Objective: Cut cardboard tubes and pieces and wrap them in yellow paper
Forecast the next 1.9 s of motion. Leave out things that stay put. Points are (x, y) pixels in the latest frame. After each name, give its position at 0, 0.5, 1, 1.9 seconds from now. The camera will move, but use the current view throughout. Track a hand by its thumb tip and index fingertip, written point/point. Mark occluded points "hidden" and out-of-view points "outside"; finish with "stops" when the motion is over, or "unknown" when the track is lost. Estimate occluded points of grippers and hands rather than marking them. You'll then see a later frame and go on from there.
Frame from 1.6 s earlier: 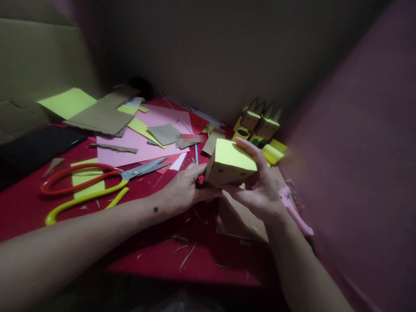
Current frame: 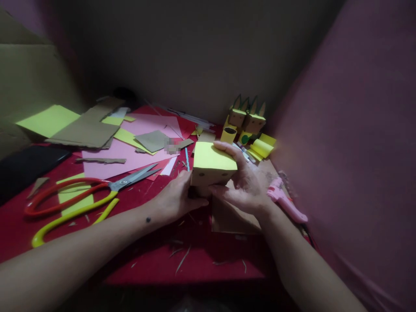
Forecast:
cardboard cube with yellow top: (213, 165) (241, 146) (236, 167) (243, 169)
brown cardboard tube: hidden (199, 175) (193, 175) (211, 184)
left hand: (209, 201)/(209, 180) (208, 194)/(202, 178) (204, 192)/(198, 177) (206, 209)/(213, 179)
right hand: (208, 188)/(212, 145) (229, 163)/(246, 137) (236, 171)/(239, 159) (199, 188)/(211, 171)

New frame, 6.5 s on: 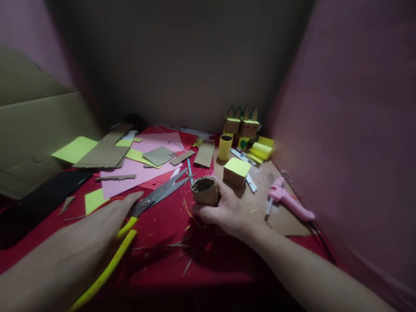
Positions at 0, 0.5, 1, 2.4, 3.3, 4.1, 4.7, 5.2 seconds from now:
brown cardboard tube: (205, 196) (207, 200) (207, 207) (195, 202) (206, 184) (204, 178) (196, 168) (183, 186)
yellow-wrapped tube: (225, 147) (225, 147) (225, 147) (225, 147) (225, 147) (224, 147) (223, 135) (202, 192)
right hand: (190, 213)/(199, 194) (197, 219)/(197, 198) (200, 216)/(194, 192) (196, 201)/(189, 217) (230, 168)/(231, 161) (224, 141)/(230, 126) (221, 136)/(217, 120) (203, 200)/(197, 163)

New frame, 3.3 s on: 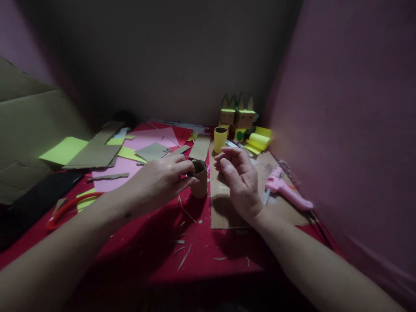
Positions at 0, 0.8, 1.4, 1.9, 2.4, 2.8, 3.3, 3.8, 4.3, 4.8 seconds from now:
brown cardboard tube: (198, 179) (197, 173) (187, 163) (175, 182) (178, 186) (176, 186) (175, 185) (174, 184) (171, 189) (167, 190)
yellow-wrapped tube: (220, 140) (218, 139) (214, 127) (194, 187) (195, 187) (195, 187) (195, 186) (197, 185) (222, 136) (209, 126)
left hand: (193, 176)/(193, 177) (194, 184)/(190, 147) (191, 180)/(194, 163) (185, 196)/(183, 180) (188, 202)/(188, 184) (188, 203)/(188, 186) (189, 201)/(188, 184) (187, 199)/(182, 180) (183, 199)/(177, 183) (178, 203)/(180, 187)
right hand: (220, 161)/(222, 153) (218, 134)/(224, 117) (212, 127)/(207, 110) (195, 195)/(188, 158) (195, 200)/(190, 160) (194, 200)/(191, 157) (190, 200)/(199, 155) (192, 196)/(199, 153) (216, 140)/(221, 127) (194, 146)/(195, 141)

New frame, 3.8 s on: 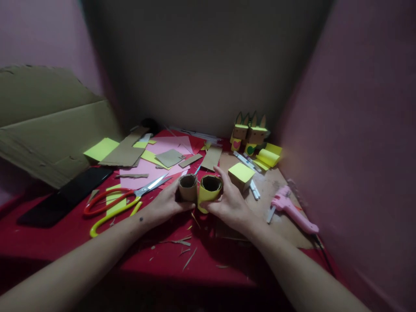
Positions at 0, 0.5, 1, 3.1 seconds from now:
brown cardboard tube: (188, 189) (185, 193) (183, 194) (206, 206)
yellow-wrapped tube: (209, 193) (234, 150) (226, 143) (226, 143)
scissors with red and yellow handles: (133, 196) (133, 196) (133, 196) (158, 211)
left hand: (198, 204)/(195, 186) (194, 204)/(189, 189) (191, 207)/(192, 192) (156, 213)/(170, 201)
right hand: (204, 202)/(213, 164) (229, 152)/(234, 141) (210, 159)/(211, 154) (197, 207)/(195, 199)

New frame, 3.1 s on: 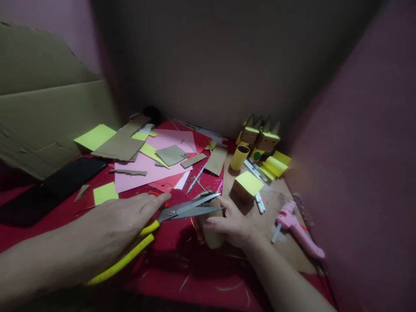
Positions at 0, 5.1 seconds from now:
scissors with red and yellow handles: (156, 220) (139, 233)
left hand: (154, 223)/(169, 208) (124, 233)/(155, 204)
right hand: (203, 226)/(198, 211) (198, 244)/(197, 220)

